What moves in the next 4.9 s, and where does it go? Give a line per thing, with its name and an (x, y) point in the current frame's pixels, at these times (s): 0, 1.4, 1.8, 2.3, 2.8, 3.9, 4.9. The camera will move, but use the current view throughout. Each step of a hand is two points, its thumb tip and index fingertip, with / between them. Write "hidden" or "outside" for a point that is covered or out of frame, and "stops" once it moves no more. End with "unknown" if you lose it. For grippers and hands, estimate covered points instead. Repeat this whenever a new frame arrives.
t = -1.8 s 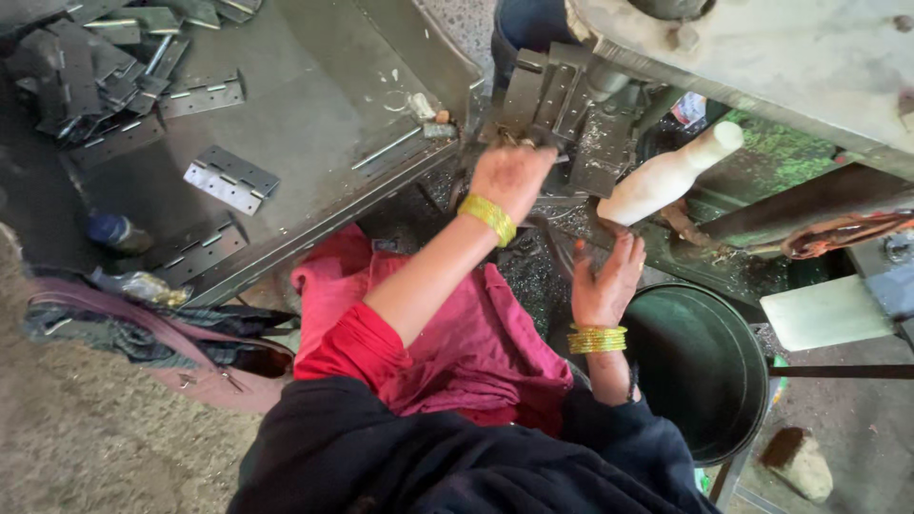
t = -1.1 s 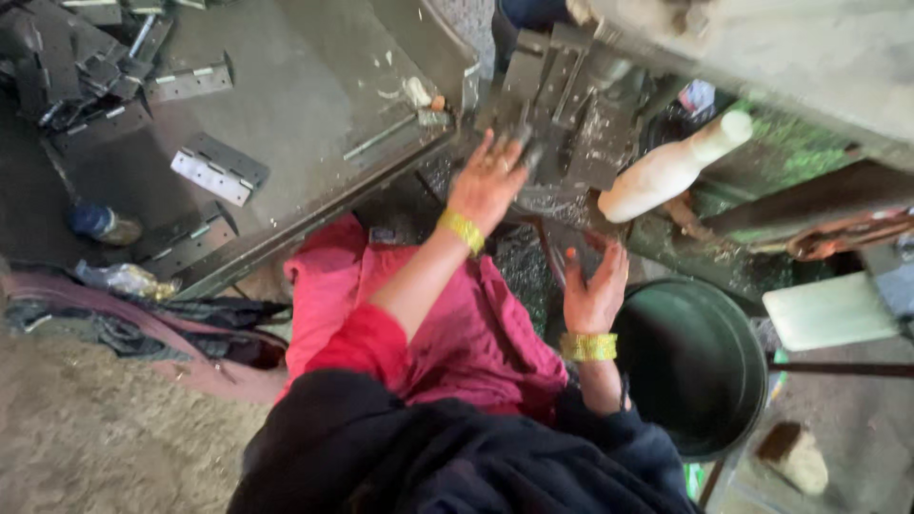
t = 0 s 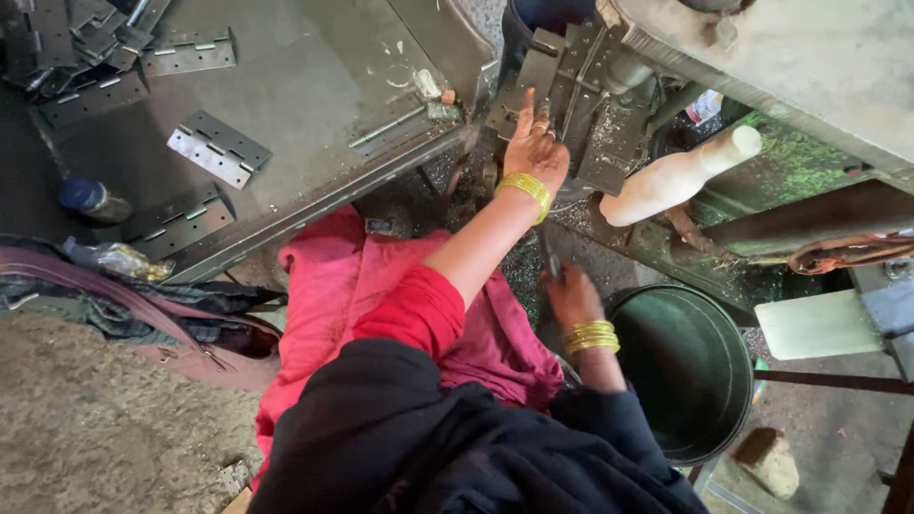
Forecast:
steel butt hinge: (574, 89) (567, 146) (566, 136) (565, 123) (570, 118) (581, 72) hidden
steel butt hinge: (219, 148) (219, 148) (219, 148) (219, 148) (219, 148) (219, 148) (288, 166)
bent metal press lever: (547, 246) (565, 251) (565, 251) (550, 258) (541, 261) (560, 251) (583, 237)
left hand: (542, 148)/(541, 121) (538, 182)/(547, 162) (614, 136)/(611, 125) (555, 177)/(551, 175) (546, 182)/(547, 173) (566, 128)/(566, 124) (301, 150)/(257, 122)
right hand: (538, 282)/(551, 285) (596, 233)/(656, 217) (613, 215)/(668, 198) (547, 271)/(569, 259) (538, 282)/(543, 281) (553, 290)/(565, 285) (631, 222)/(643, 222)

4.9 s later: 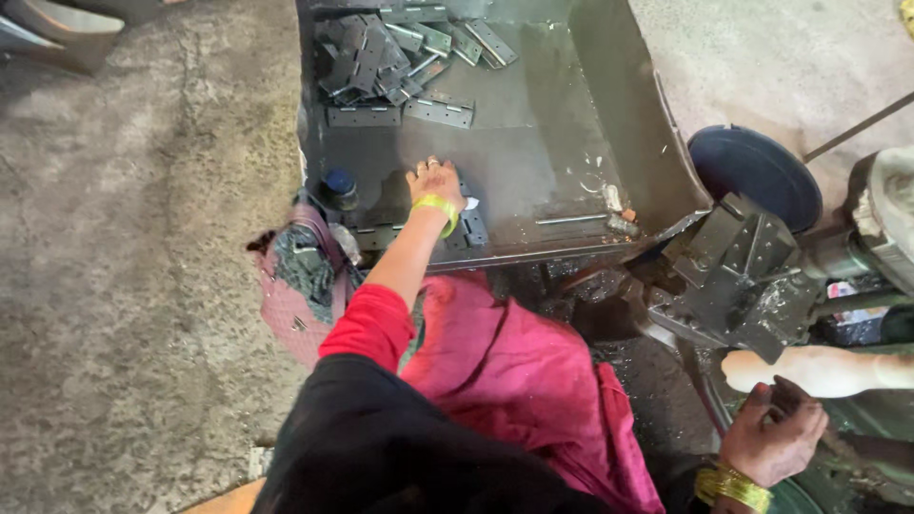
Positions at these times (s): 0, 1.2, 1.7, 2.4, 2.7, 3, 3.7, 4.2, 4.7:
steel butt hinge: (466, 214) (753, 248) (755, 253) (749, 255) (745, 251) (758, 237) (730, 268) (711, 289) (733, 281)
bent metal press lever: (700, 383) (645, 386) (633, 384) (653, 389) (633, 386) (629, 388) (691, 389) (691, 389) (636, 382)
left hand: (466, 203)/(442, 169) (678, 315)/(681, 308) (680, 322)/(674, 320) (701, 299)/(698, 293) (700, 284)/(695, 280) (725, 268)/(715, 260) (746, 305)/(757, 297) (674, 325)/(671, 318) (688, 315)/(680, 312)
right hand: (758, 390)/(772, 395) (633, 413)/(648, 407) (624, 412)/(633, 412) (647, 413)/(650, 424) (631, 411)/(624, 414) (634, 419)/(620, 418) (721, 384)/(753, 377) (711, 388)/(744, 381) (637, 411)/(639, 409)

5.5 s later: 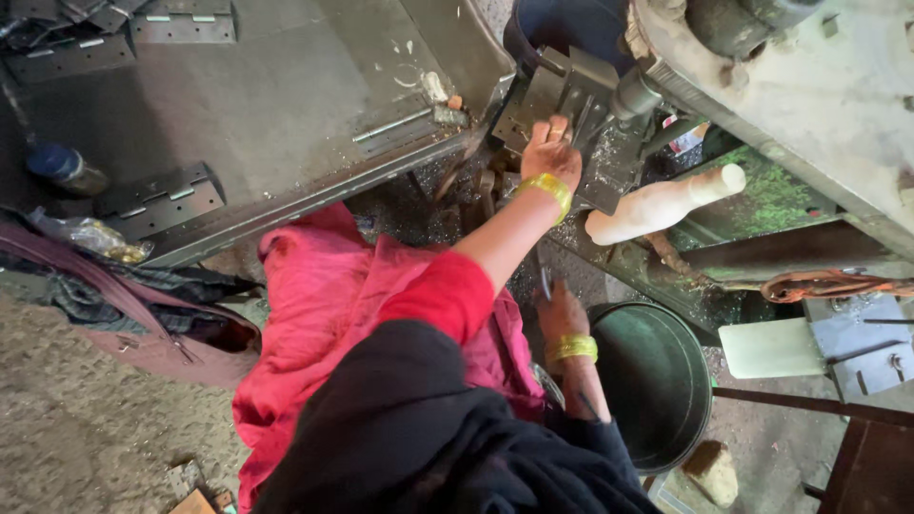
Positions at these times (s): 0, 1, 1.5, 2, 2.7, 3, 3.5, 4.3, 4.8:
steel butt hinge: (163, 203) (163, 203) (283, 172) (316, 155) stops
steel butt hinge: (183, 24) (183, 24) (183, 24) (223, 68) (255, 163) (227, 171) (506, 132) (582, 119) (579, 119)
bent metal press lever: (541, 267) (534, 256) (542, 254) (542, 254) (542, 254) (542, 254) (542, 254) (520, 277) (522, 272)
left hand: (554, 159)/(553, 155) (478, 130)/(464, 119) (195, 104)/(202, 116) (224, 66)/(222, 61) (264, 133)/(229, 107) (233, 125)/(192, 99) (467, 168)/(466, 149) (546, 182)/(533, 187) (550, 171)/(541, 169)
right hand: (532, 297)/(546, 297) (541, 290)/(562, 277) (598, 263)/(612, 259) (594, 267)/(608, 261) (569, 263)/(586, 248) (570, 270)/(583, 260) (548, 271)/(562, 263) (520, 305)/(528, 298) (524, 304)/(533, 295)

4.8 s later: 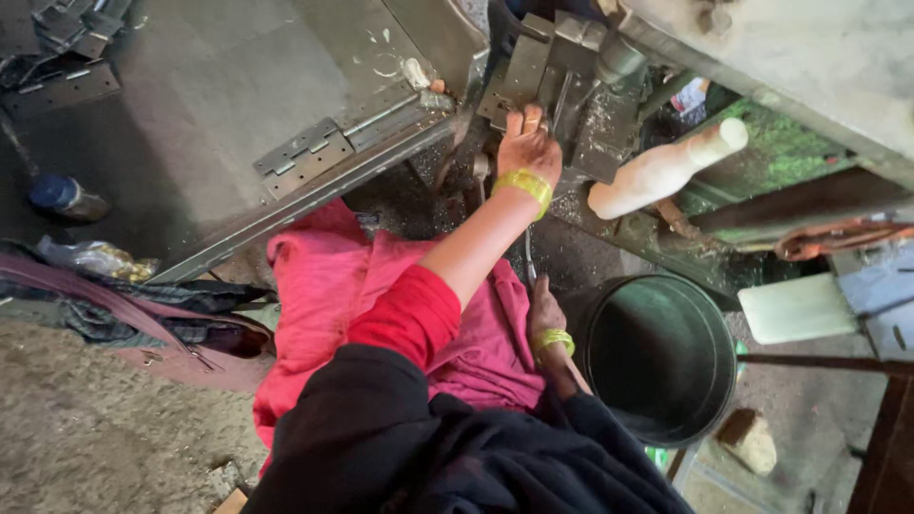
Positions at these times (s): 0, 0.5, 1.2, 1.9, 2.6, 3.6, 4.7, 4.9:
steel butt hinge: (568, 89) (565, 71) (564, 122) (541, 129) (558, 119) (572, 86) (573, 61) (574, 60)
bent metal press lever: (528, 253) (532, 255) (545, 231) (549, 226) (539, 246) (536, 251) (545, 256) (539, 264)
left hand: (547, 147)/(538, 145) (548, 140)/(548, 124) (536, 161)/(537, 141) (535, 172)/(534, 160) (535, 162)/(537, 159) (559, 126)/(558, 122) (557, 93)/(548, 75) (554, 102)/(547, 85)
right hand: (535, 285)/(544, 275) (538, 286)/(545, 283) (562, 248)/(598, 228) (559, 237)/(584, 217) (537, 286)/(547, 274) (546, 280)/(560, 266) (540, 279)/(549, 282) (544, 277)/(546, 283)

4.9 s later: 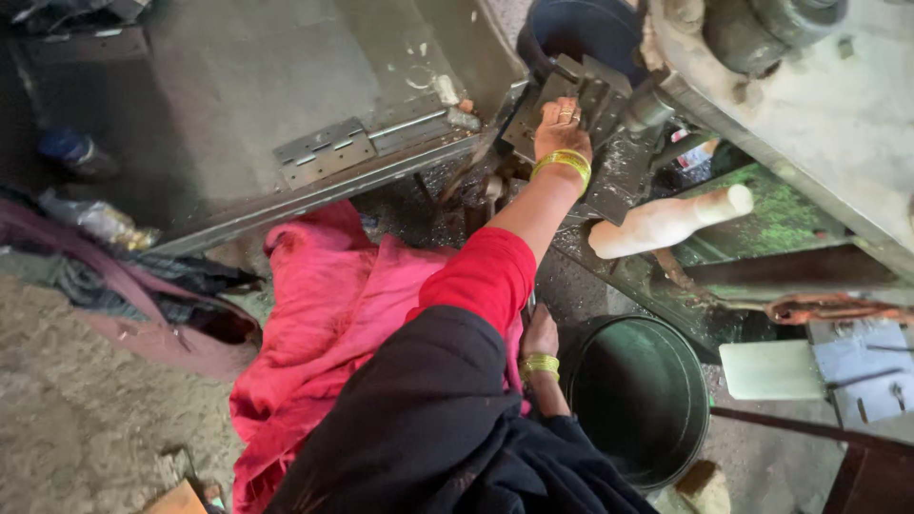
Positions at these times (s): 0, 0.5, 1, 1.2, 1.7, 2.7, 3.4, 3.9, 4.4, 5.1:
steel butt hinge: (324, 153) (324, 153) (324, 153) (351, 146) (338, 136) (577, 120) (589, 97) (589, 109) (587, 104) (587, 133)
bent metal press lever: (533, 290) (532, 283) (542, 265) (542, 265) (542, 265) (527, 277) (544, 270) (526, 278) (530, 277) (554, 278)
left hand: (570, 138)/(565, 121) (571, 128)/(572, 96) (402, 132)/(403, 119) (355, 150)/(319, 103) (325, 140)/(313, 131) (548, 186)/(544, 185) (562, 178)/(557, 168) (566, 174)/(564, 157) (574, 155)/(573, 137) (559, 185)/(562, 158)
right hand: (534, 304)/(535, 309) (523, 296)/(531, 298) (554, 286)/(572, 280) (580, 263)/(600, 262) (573, 270)/(586, 262) (528, 295)/(524, 290) (534, 298)/(540, 305) (521, 304)/(528, 312) (532, 306)/(527, 316) (548, 285)/(586, 275)

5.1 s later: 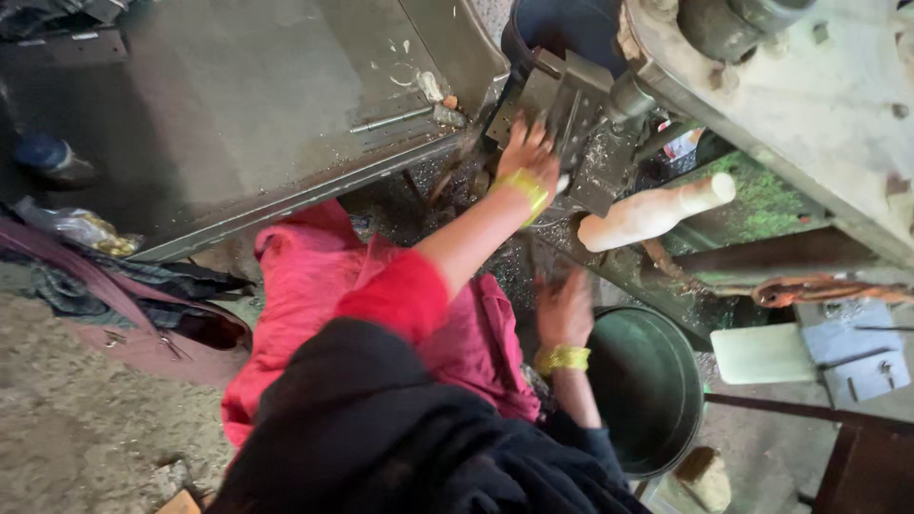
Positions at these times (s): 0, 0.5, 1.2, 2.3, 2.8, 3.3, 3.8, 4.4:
steel butt hinge: (573, 126) (564, 156) (556, 141) (570, 118) (579, 99) hidden hidden hidden
bent metal press lever: (534, 260) (534, 260) (519, 275) (537, 268) (529, 279) (537, 254) stops
left hand: (547, 179)/(549, 152) (606, 163)/(609, 154) (540, 182)/(538, 183) (554, 164)/(549, 163) (562, 152)/(555, 133) (450, 141)/(458, 111) (371, 94)/(369, 93) (372, 121)/(367, 97)
right hand: (540, 279)/(577, 268) (572, 249)/(598, 240) (529, 288)/(520, 292) (535, 293)/(539, 296) (534, 294)/(530, 299) (559, 275)/(588, 267) (585, 254)/(598, 247) (575, 250)/(591, 243)

